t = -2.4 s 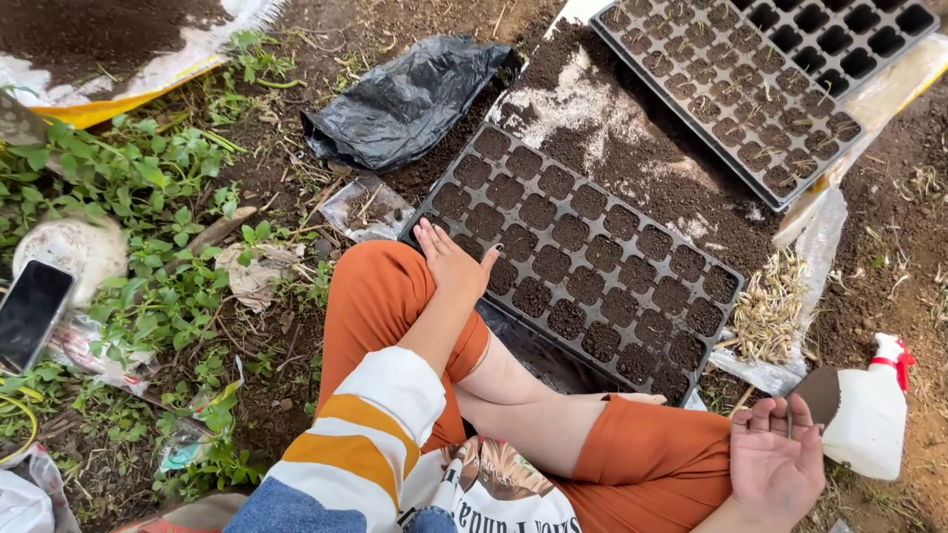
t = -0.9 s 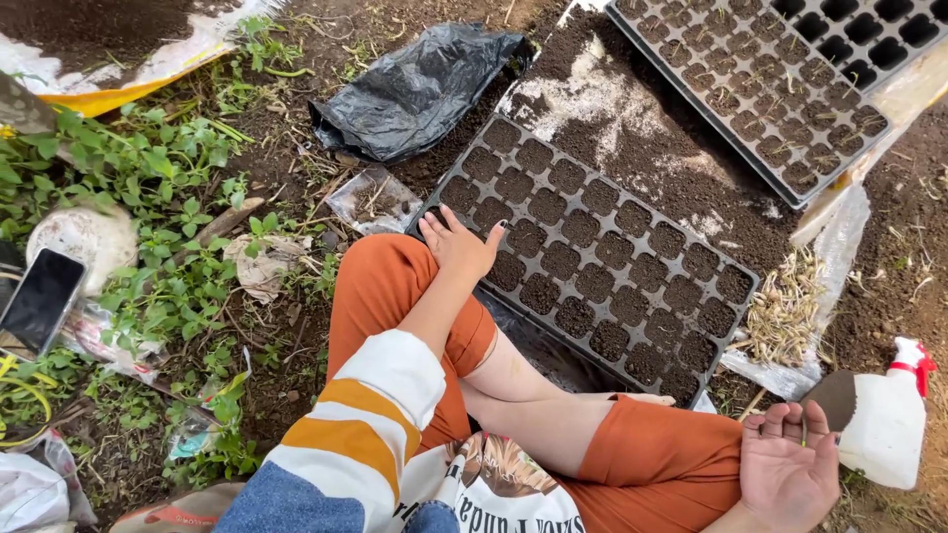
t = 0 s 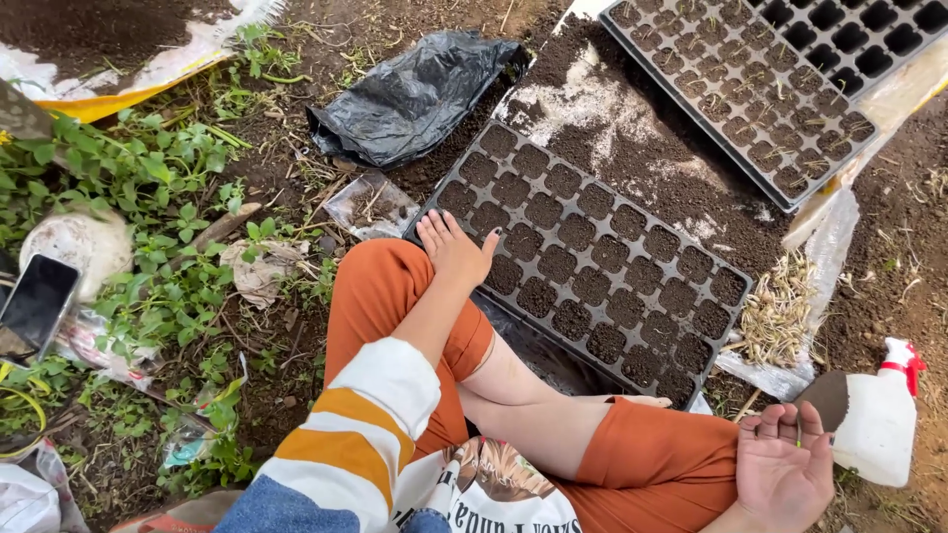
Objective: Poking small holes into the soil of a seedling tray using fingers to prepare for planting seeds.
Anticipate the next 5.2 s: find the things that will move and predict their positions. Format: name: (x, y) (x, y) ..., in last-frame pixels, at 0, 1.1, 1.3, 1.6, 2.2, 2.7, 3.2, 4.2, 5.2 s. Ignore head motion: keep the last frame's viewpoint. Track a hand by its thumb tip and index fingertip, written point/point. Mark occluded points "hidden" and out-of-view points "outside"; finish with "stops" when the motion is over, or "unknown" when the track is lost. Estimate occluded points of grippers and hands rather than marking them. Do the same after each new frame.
left hand: (498, 229)/(442, 211) (494, 226)/(456, 198) (499, 230)/(458, 202) (499, 228)/(451, 202) (498, 227)/(454, 198) (514, 274)/(480, 233) (522, 280)/(483, 237) (520, 274)/(478, 236) (527, 284)/(476, 247)

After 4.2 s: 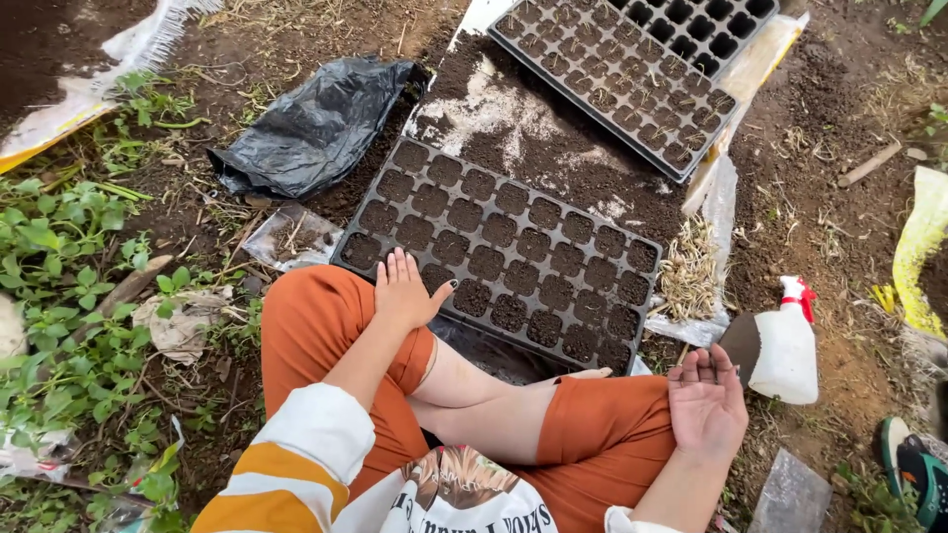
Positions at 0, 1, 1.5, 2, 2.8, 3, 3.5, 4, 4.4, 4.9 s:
left hand: (452, 282)/(406, 254) (461, 291)/(407, 265) (456, 287)/(400, 259) (453, 282)/(402, 252) (455, 286)/(400, 258) (451, 277)/(396, 255) (445, 265)/(408, 239) (444, 266)/(403, 236) (435, 248)/(388, 226) (461, 284)/(421, 250)

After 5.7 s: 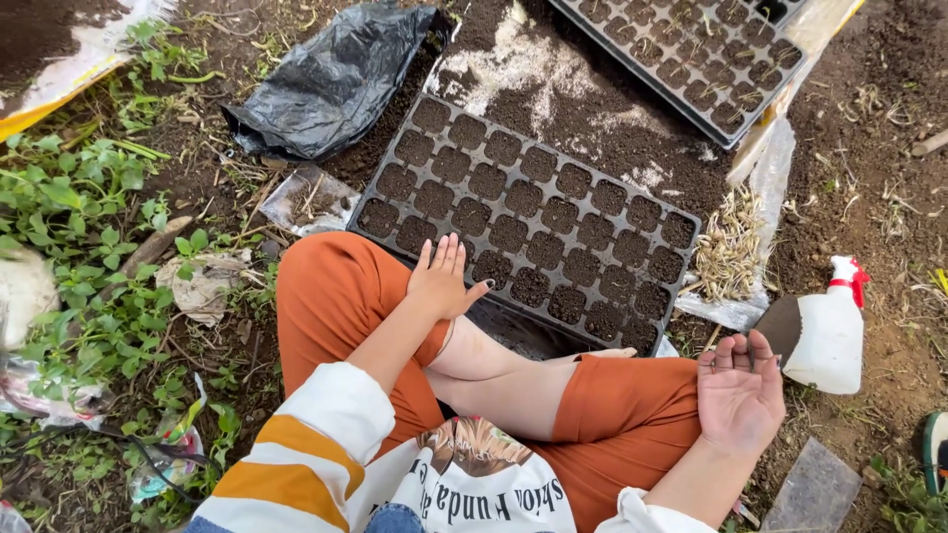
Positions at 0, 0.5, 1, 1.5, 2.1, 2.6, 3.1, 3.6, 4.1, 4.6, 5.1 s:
left hand: (489, 283)/(461, 244) (494, 282)/(470, 242) (496, 282)/(476, 239) (492, 281)/(456, 237) (490, 282)/(460, 236) (491, 265)/(465, 219) (489, 277)/(463, 230) (490, 277)/(464, 232) (493, 263)/(468, 221) (507, 269)/(492, 226) (511, 270)/(500, 224)

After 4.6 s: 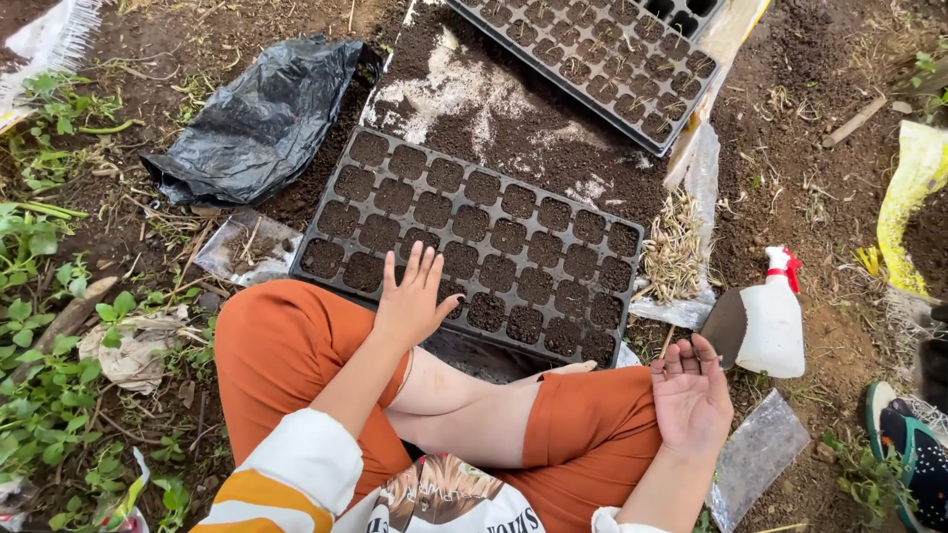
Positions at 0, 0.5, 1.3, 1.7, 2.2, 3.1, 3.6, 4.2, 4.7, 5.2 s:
left hand: (459, 296)/(439, 255) (463, 297)/(448, 252) (467, 307)/(463, 262) (464, 323)/(428, 276) (472, 336)/(451, 278) (487, 342)/(472, 285) (483, 340)/(462, 288) (479, 350)/(463, 287) (478, 335)/(464, 280) (490, 353)/(481, 293)

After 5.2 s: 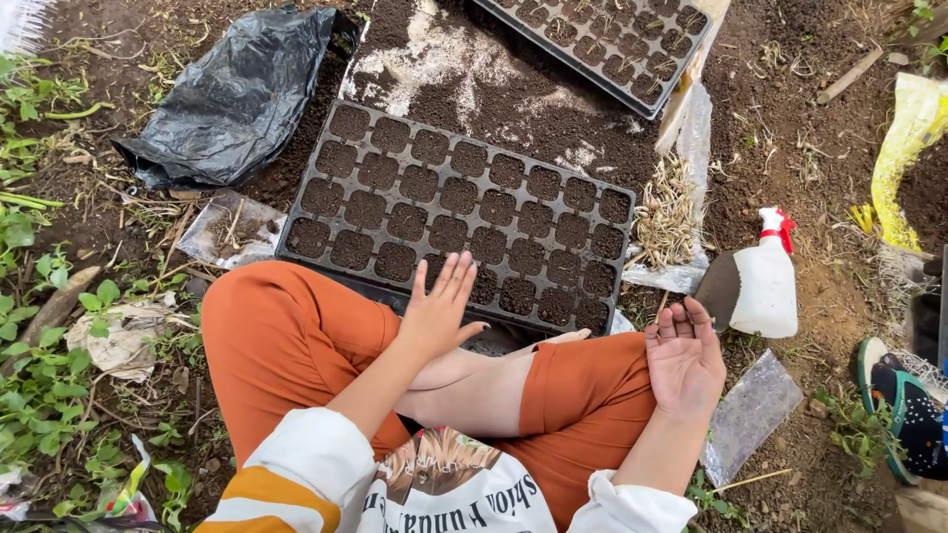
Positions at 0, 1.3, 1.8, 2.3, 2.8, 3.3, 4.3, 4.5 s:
left hand: (486, 327)/(474, 267) (508, 332)/(490, 276) (505, 333)/(489, 276) (506, 334)/(490, 276) (505, 332)/(490, 276) (500, 339)/(491, 288) (481, 307)/(487, 279) (481, 306)/(486, 279)

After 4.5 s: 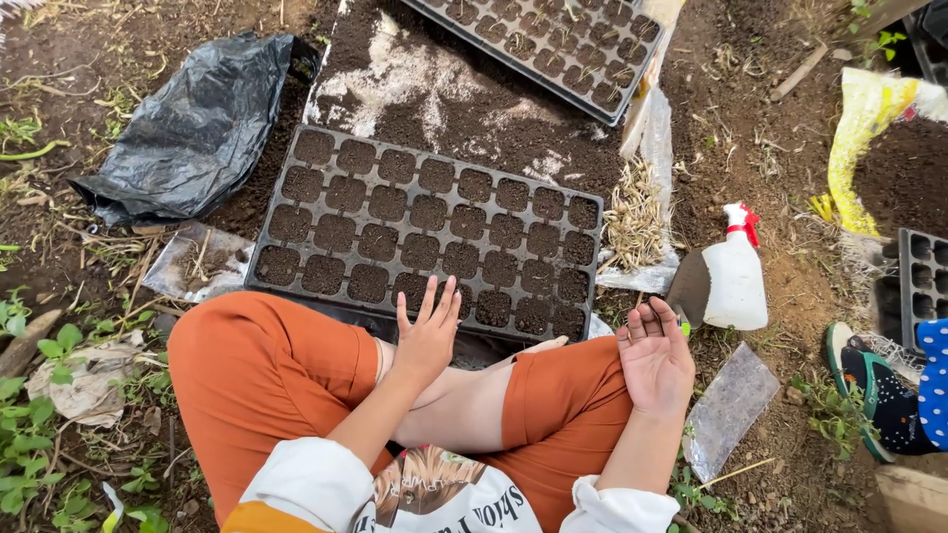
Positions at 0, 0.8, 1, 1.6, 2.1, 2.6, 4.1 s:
left hand: (457, 320)/(460, 293) (456, 307)/(449, 278) (472, 318)/(467, 288) (455, 304)/(452, 283) (483, 328)/(475, 291) (483, 328)/(472, 292) (518, 349)/(504, 303)

